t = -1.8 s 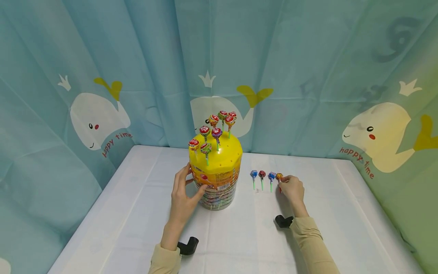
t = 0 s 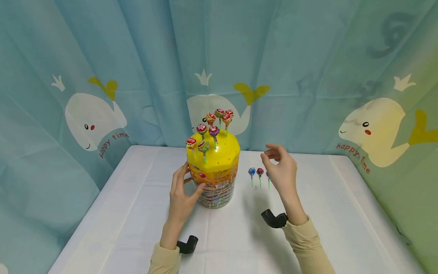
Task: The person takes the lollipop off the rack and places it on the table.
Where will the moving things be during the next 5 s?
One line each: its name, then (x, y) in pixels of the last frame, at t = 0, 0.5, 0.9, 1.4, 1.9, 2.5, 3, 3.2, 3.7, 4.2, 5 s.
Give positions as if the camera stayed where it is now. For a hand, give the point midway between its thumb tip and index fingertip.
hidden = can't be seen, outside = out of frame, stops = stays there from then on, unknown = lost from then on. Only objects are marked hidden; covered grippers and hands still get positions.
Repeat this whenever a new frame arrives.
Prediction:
purple lollipop: (214, 133) (214, 133) (214, 133) (214, 133) (214, 133) (217, 130) (236, 132) (243, 136) (262, 147) (276, 156) (285, 169)
right hand: (265, 151) (249, 143) (231, 140) (218, 138) (215, 138) (218, 134) (235, 136) (244, 141) (263, 152) (277, 160) (287, 173)

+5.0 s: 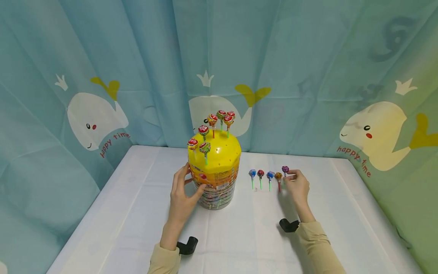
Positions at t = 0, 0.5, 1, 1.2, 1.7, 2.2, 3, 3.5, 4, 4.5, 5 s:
right hand: (287, 175) (289, 182) (290, 184) (291, 184) (291, 182) (280, 164) (251, 138) (234, 129) (229, 129) (228, 127) (233, 123)

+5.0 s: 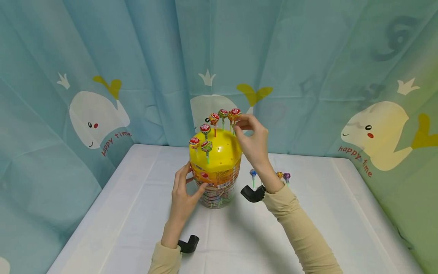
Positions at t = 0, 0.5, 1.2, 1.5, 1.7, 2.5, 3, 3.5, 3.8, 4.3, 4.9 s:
orange lollipop with green stick: (235, 116) (257, 121) (276, 147) (282, 155) (287, 160) (296, 171) (296, 176) stops
right hand: (235, 122) (256, 129) (275, 155) (281, 162) (286, 167) (297, 178) (299, 184) (298, 185) (298, 186) (298, 183) (284, 168)

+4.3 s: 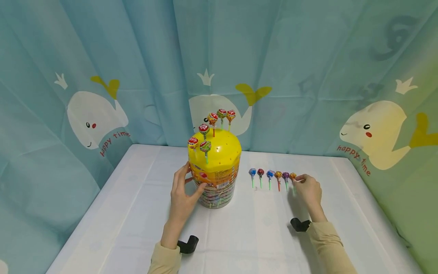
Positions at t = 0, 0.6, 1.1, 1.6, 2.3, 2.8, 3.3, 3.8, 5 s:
green lollipop: (205, 148) (205, 148) (205, 148) (205, 148) (205, 148) (205, 148) (205, 148) (207, 145) (252, 161)
right hand: (297, 183) (283, 167) (264, 158) (245, 149) (217, 150) (209, 149) (207, 148) (208, 144) (251, 162)

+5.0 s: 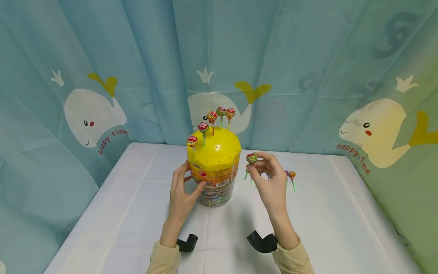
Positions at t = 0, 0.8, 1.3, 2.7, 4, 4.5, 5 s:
green lollipop: (251, 160) (257, 177) (254, 184) (252, 190) stops
right hand: (251, 160) (258, 179) (257, 187) (256, 192) (247, 158) (235, 146) (215, 137)

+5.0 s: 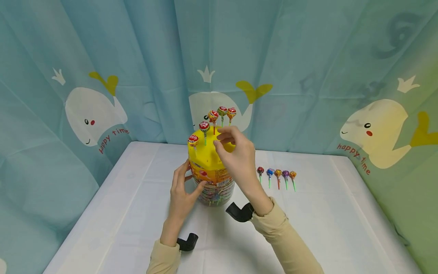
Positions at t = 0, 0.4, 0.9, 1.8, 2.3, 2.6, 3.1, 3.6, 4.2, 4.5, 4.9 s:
green lollipop with red top: (205, 129) (205, 129) (203, 128) (218, 126) (235, 136) (243, 146) (257, 162) (262, 177) (264, 184) (264, 189) (261, 190)
right hand: (216, 136) (207, 130) (206, 131) (219, 129) (235, 138) (245, 150) (258, 166) (264, 181) (266, 189) (267, 193) (266, 194)

